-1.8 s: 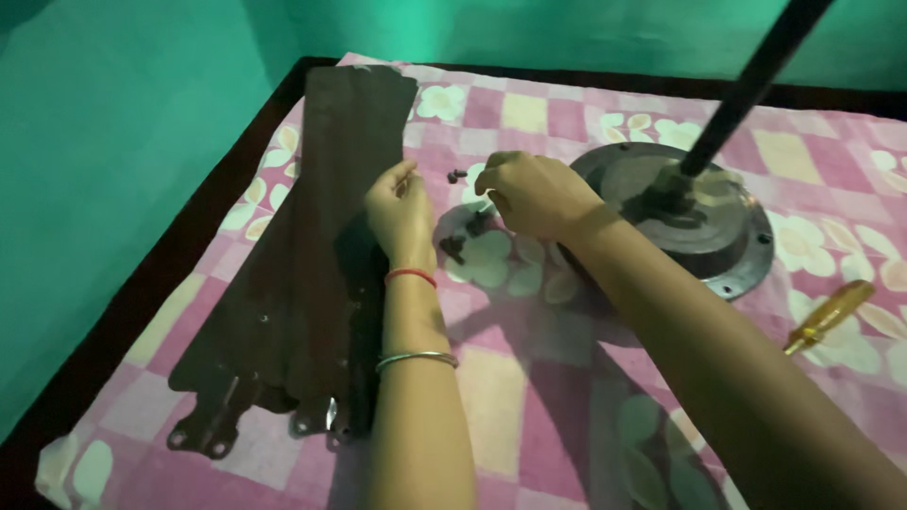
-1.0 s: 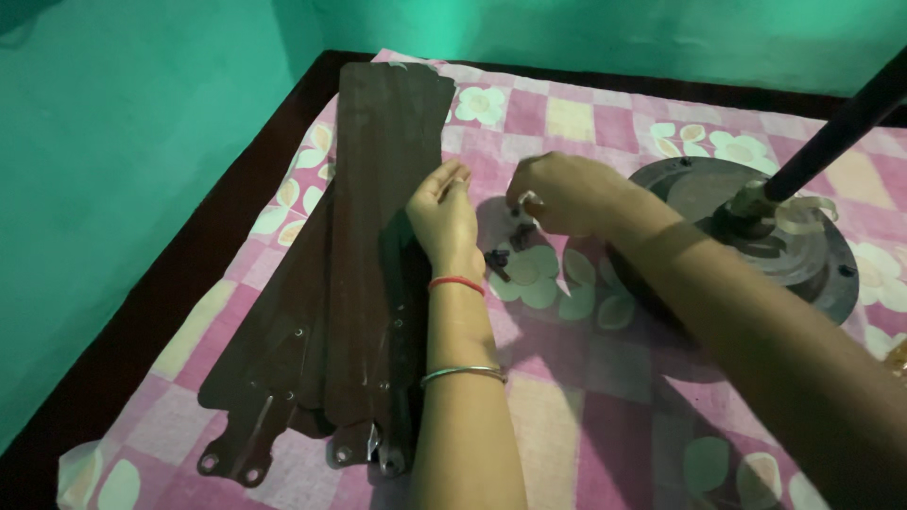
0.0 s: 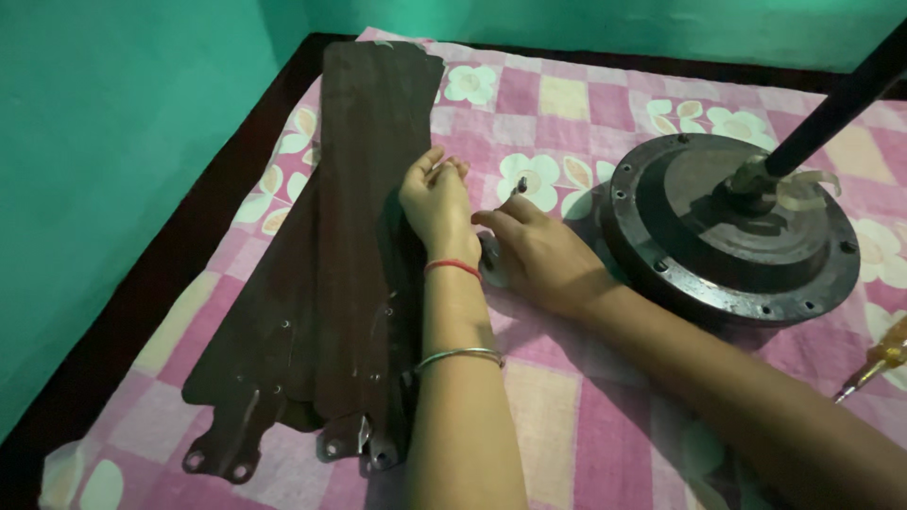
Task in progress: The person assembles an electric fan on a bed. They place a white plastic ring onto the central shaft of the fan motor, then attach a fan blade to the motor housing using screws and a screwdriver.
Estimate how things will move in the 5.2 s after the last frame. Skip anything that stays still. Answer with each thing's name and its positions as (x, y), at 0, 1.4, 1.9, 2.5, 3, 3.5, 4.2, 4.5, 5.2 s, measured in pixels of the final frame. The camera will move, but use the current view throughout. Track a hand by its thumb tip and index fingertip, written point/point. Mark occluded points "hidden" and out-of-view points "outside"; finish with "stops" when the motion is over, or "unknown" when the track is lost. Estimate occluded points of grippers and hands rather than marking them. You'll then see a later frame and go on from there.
dark round fan motor with downrod: (730, 231) (730, 231) (730, 231) (730, 231) (756, 236) (772, 240) (772, 240) (779, 230) (767, 222)
long dark metal bolt: (441, 166) hidden (554, 177) (588, 173) (703, 187) (689, 159) (793, 129) (807, 152) (767, 122)
left hand: (446, 167)/(444, 147) (562, 160)/(562, 169) (555, 154)/(554, 159) (585, 167)/(581, 151) (701, 177)/(694, 161) (695, 156)/(666, 145) (792, 125)/(757, 124) (800, 139)/(774, 137) (764, 116)/(766, 102)
right hand: (489, 260)/(476, 221) (550, 190)/(551, 178) (689, 215)/(694, 197) outside (891, 245)/(884, 230) outside (874, 171)/(878, 141) (852, 185)/(853, 145) (882, 201)/outside

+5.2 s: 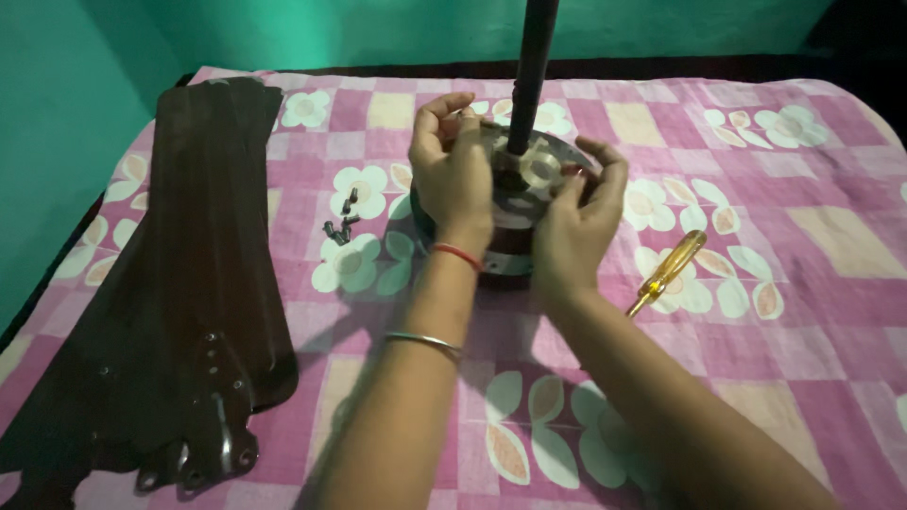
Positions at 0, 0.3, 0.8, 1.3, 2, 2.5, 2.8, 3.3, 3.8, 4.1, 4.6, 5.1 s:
long dark metal bolt: (475, 119) (440, 118) (466, 153) (455, 124) (469, 124) (480, 121) (486, 119) (496, 116) (499, 117) (499, 118) (500, 115) (507, 120)
left hand: (468, 115)/(470, 103) (427, 108)/(425, 93) (450, 149)/(457, 137) (441, 115)/(424, 103) (468, 118)/(463, 123) (486, 115)/(476, 125) (484, 111)/(478, 113) (483, 124)/(482, 112) (486, 126)/(483, 113) (484, 122)/(484, 109) (487, 113)/(491, 101) (503, 129)/(496, 121)
right hand: (571, 170)/(580, 138) (587, 168)/(592, 138) (560, 157)/(537, 136) (577, 190)/(572, 175) (545, 123)/(549, 120) (537, 144)/(540, 142) (552, 141)/(558, 131) (526, 135)/(526, 118) (533, 135)/(531, 119) stops

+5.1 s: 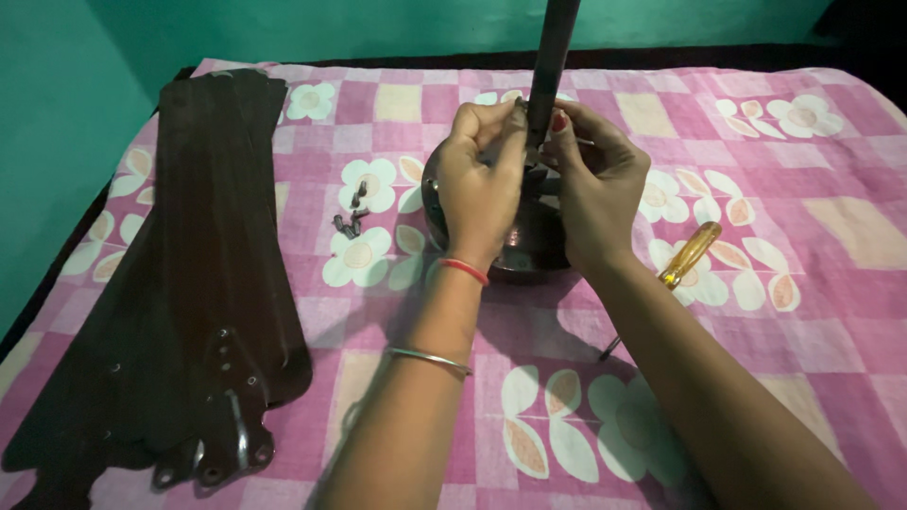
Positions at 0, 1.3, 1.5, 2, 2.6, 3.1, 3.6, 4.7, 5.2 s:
long dark metal bolt: (527, 106) (548, 109) (545, 109) (538, 110) (538, 111) (541, 113) (541, 111) (552, 110) (544, 111)
left hand: (523, 116)/(516, 107) (529, 132)/(516, 113) (520, 136)/(515, 114) (513, 132)/(506, 107) (513, 130)/(510, 107) (514, 132)/(510, 109) (516, 132)/(511, 108) (509, 149)/(518, 115) (503, 147)/(515, 109)
right hand: (556, 119)/(551, 103) (570, 119)/(569, 102) (568, 125)/(571, 100) (561, 120)/(561, 97) (557, 122)/(550, 107) (555, 116)/(554, 96) (558, 120)/(554, 98) (582, 109)/(575, 100) (561, 109)/(552, 105)

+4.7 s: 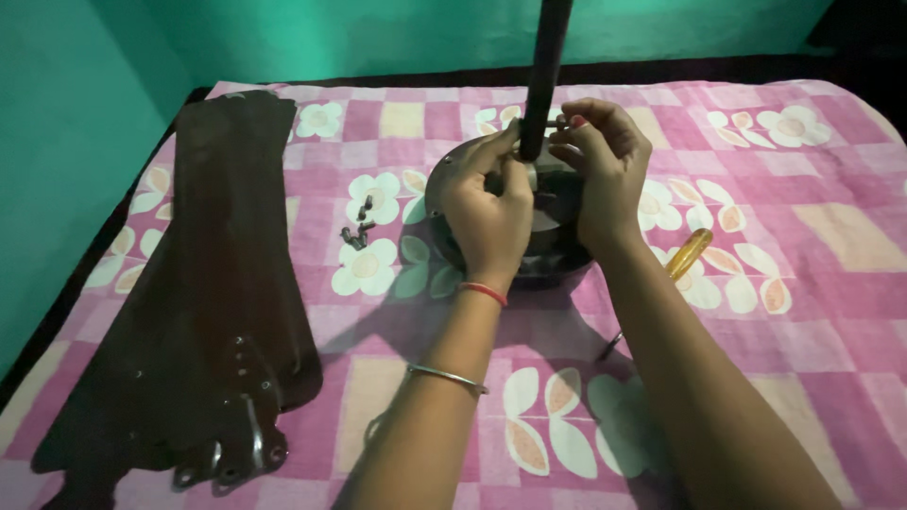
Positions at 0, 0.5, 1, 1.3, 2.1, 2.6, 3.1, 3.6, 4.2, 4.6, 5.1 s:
right hand: (577, 122)/(570, 114) (557, 123)/(549, 119) (569, 120)/(558, 112) (557, 115)/(542, 122) (554, 116)/(545, 124) (557, 120)/(551, 112) (554, 128)/(553, 105) (558, 125)/(554, 109) (560, 116)/(549, 112) (557, 119)/(542, 118) (562, 123)/(553, 108)

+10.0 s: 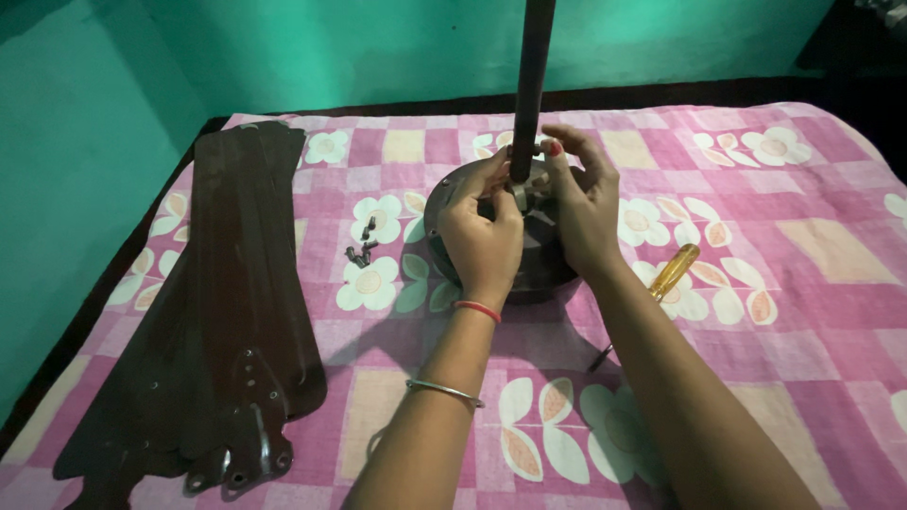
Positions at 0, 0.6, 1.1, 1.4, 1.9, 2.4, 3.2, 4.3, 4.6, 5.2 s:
left hand: (499, 189)/(504, 148) (499, 189)/(504, 147) (500, 187)/(503, 149) (494, 196)/(496, 144) (484, 203)/(498, 146) (485, 204)/(495, 149) (482, 207)/(489, 160) (330, 253)/(311, 240) (208, 276)/(170, 268) (165, 270)/(164, 276)
right hand: (553, 152)/(547, 136) (538, 157)/(535, 145) (537, 152)/(531, 150) (544, 147)/(533, 138) (533, 149)/(533, 144) (534, 157)/(530, 143) (554, 161)/(557, 133) (462, 361)/(462, 275) (353, 380)/(324, 310) (264, 296)/(273, 261)

